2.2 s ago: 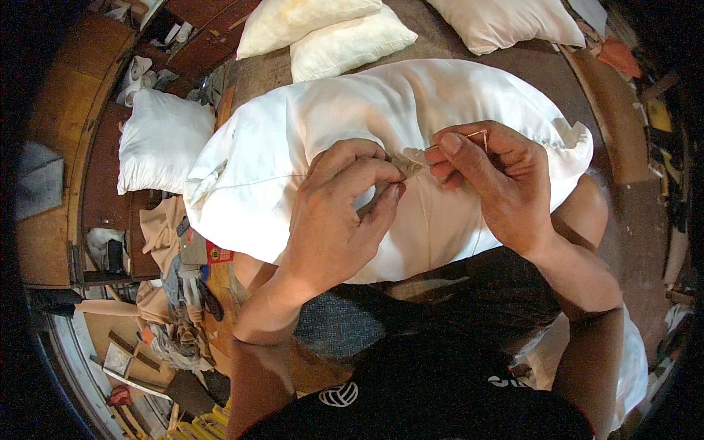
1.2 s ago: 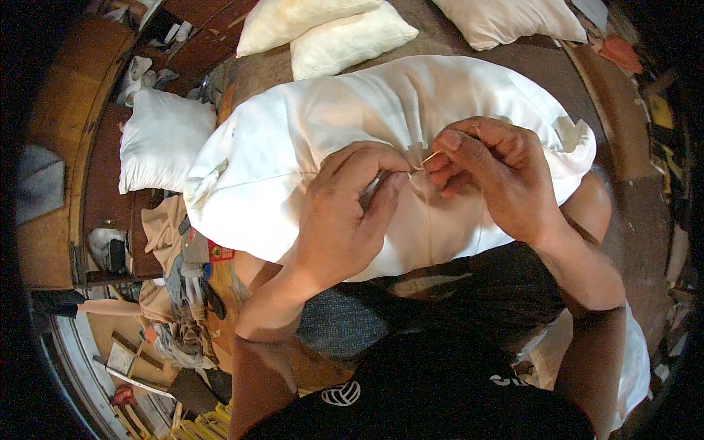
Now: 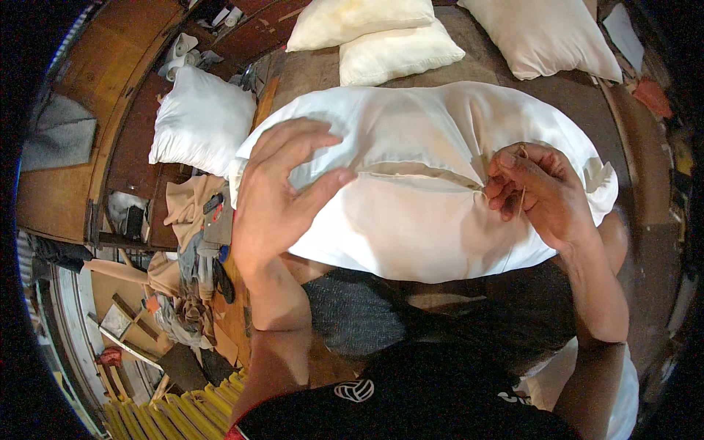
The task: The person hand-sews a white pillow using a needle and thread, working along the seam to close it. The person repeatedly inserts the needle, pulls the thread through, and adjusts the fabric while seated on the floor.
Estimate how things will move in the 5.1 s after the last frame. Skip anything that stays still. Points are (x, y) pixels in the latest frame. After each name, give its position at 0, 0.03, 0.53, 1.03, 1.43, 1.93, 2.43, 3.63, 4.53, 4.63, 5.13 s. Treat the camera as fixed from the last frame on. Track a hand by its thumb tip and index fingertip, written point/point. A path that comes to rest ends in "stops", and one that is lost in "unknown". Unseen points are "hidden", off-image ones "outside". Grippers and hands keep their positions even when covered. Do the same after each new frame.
large white pillow with open seam: (418, 181) (418, 181) (413, 181) (439, 178) (443, 181) (442, 179) (441, 180) stops
sewing needle with thread: (492, 179) (492, 179) (491, 180) (479, 185) (420, 220) (90, 205) (120, 208) (318, 241) (206, 344) (239, 338) (441, 284)
left hand: (341, 170)/(332, 141) (333, 174)/(323, 145) (319, 180)/(302, 163) (455, 207)/(459, 196) (384, 248)/(381, 236) (72, 224)/(74, 209) (122, 208)/(121, 191) (312, 243)/(311, 232) (172, 379)/(162, 355) (231, 398)/(228, 368) (442, 349)/(446, 331)
right hand: (508, 152)/(493, 173) (508, 151)/(492, 173) (507, 154)/(491, 171) (501, 154)/(485, 173) (518, 145)/(491, 141) (518, 147)/(495, 130) (520, 163)/(510, 137) (539, 165)/(517, 149) (539, 152)/(534, 132) (550, 148)/(548, 125) (469, 288)/(464, 261)

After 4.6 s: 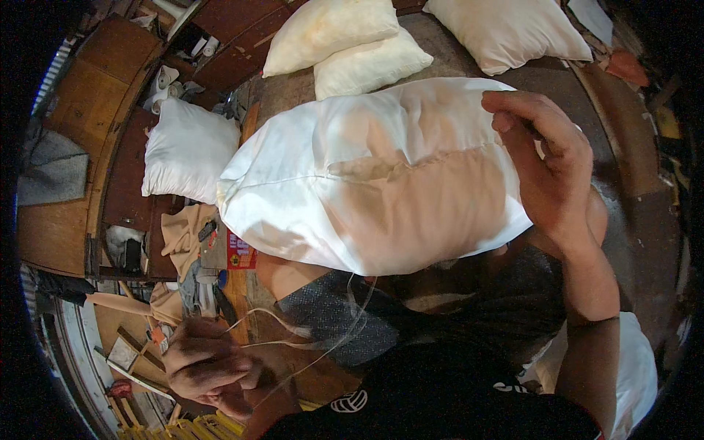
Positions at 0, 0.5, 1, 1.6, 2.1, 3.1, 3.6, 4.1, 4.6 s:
sewing needle with thread: (225, 341) (398, 267) (409, 223) (560, 112) (436, 153) (417, 157) (409, 156) (405, 162) (423, 154)
left hand: (221, 400)/(217, 370) (409, 331)/(408, 311) (379, 228)/(379, 202) (327, 244)/(344, 203) (380, 179)/(392, 159) (373, 179)/(381, 167) (372, 180)/(380, 168) (374, 180)/(380, 168) (382, 197)/(380, 176)
right hand: (497, 123)/(489, 102) (433, 270)/(415, 241) (449, 224)/(441, 206) (601, 121)/(572, 80) (453, 152)/(436, 146) (435, 162)/(423, 150) (435, 162)/(421, 154) (431, 165)/(419, 161) (439, 145)/(424, 152)

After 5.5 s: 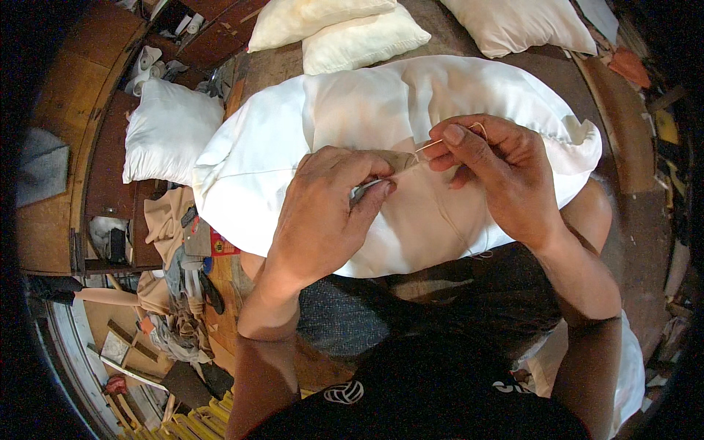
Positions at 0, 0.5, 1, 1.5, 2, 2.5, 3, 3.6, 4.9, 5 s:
sewing needle with thread: (431, 144) (429, 150) (427, 158) (422, 168) (400, 166) (63, 242) (66, 282) (428, 202) (421, 138) (420, 138)
left hand: (385, 186)/(381, 172) (385, 184)/(388, 170) (387, 180)/(395, 170) (393, 180)/(397, 171) (367, 193)/(368, 176) (84, 268)/(86, 262) (66, 289)/(69, 282) (397, 207)/(397, 203) (372, 154)/(378, 144) (371, 154)/(377, 144)
right hand: (452, 132)/(434, 136) (445, 136)/(429, 145) (446, 141)/(427, 153) (436, 146)/(422, 163) (452, 115)/(433, 136) (464, 125)/(450, 130) (465, 130)/(452, 122) (478, 241)/(458, 197) (451, 147)/(433, 136) (451, 148)/(434, 136)

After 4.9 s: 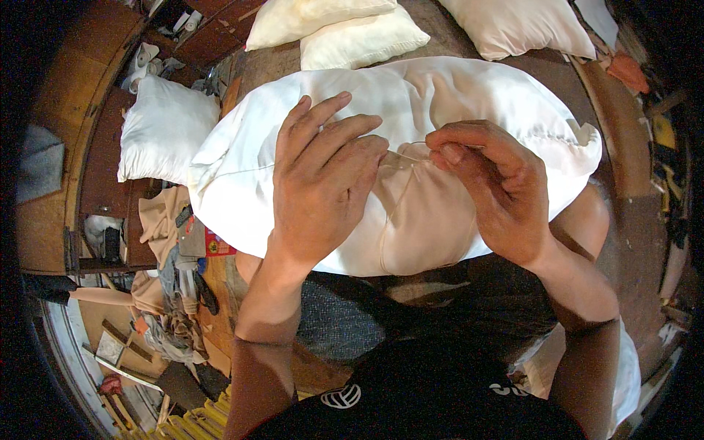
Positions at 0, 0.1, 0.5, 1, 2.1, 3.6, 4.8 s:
left hand: (373, 158)/(379, 147) (372, 157)/(378, 147) (370, 157)/(377, 147) (381, 158)/(383, 141) (385, 195)/(387, 169) (383, 185)/(383, 172) (379, 178)/(385, 169)
right hand: (454, 152)/(436, 141) (453, 153)/(436, 140) (448, 157)/(431, 146) (447, 145)/(429, 146) (451, 136)/(431, 141) (450, 133)/(430, 141) (441, 142)/(423, 153)

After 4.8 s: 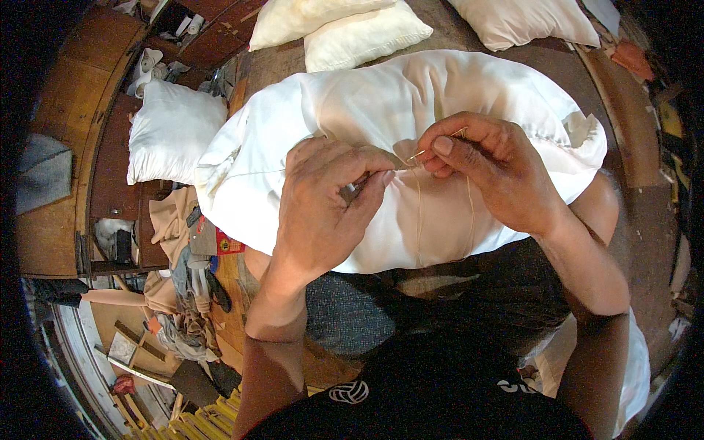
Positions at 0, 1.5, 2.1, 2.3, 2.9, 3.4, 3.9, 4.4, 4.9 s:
sewing needle with thread: (420, 153) (38, 238) hidden (95, 323) (449, 171) (435, 137) (424, 139) (409, 144) (409, 153)
left hand: (382, 176)/(386, 168) (37, 276)/(35, 252) unknown
right hand: (439, 141)/(423, 151) (450, 119)/(425, 118) (449, 121)/(427, 115) (478, 152)/(449, 116) (504, 179)/(469, 152) (456, 138)/(438, 129) (446, 144)/(430, 132) (436, 149)/(420, 140) (425, 152)/(409, 154)

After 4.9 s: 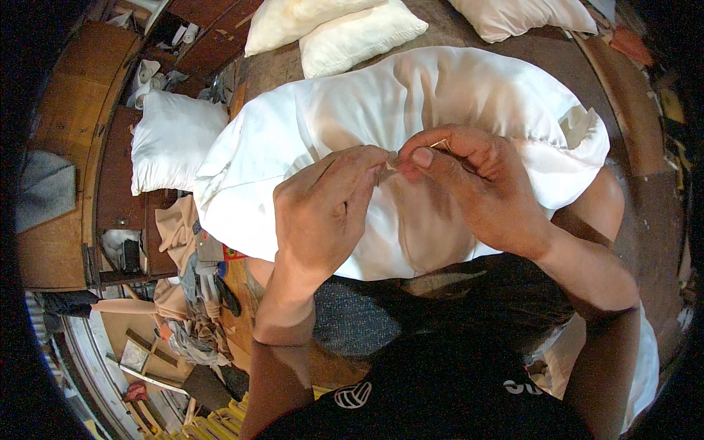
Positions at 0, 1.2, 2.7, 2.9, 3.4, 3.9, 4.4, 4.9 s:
sewing needle with thread: (405, 157) (410, 152) (313, 233) (108, 262) (107, 275) (105, 267) (118, 267) (122, 268)
left hand: (368, 168)/(371, 157) (368, 190)/(366, 180) (306, 244)/(293, 233) (124, 298)/(121, 295) (99, 269)/(97, 269) (109, 258)/(100, 263) (124, 262)/(117, 265) (123, 270)/(119, 266)
right hand: (420, 156)/(405, 158) (423, 148)/(408, 150) (439, 117)/(418, 121) (450, 113)/(426, 109) (535, 111)/(551, 90) (543, 106)/(552, 103) (562, 94)/(568, 98) (565, 72)/(574, 83)

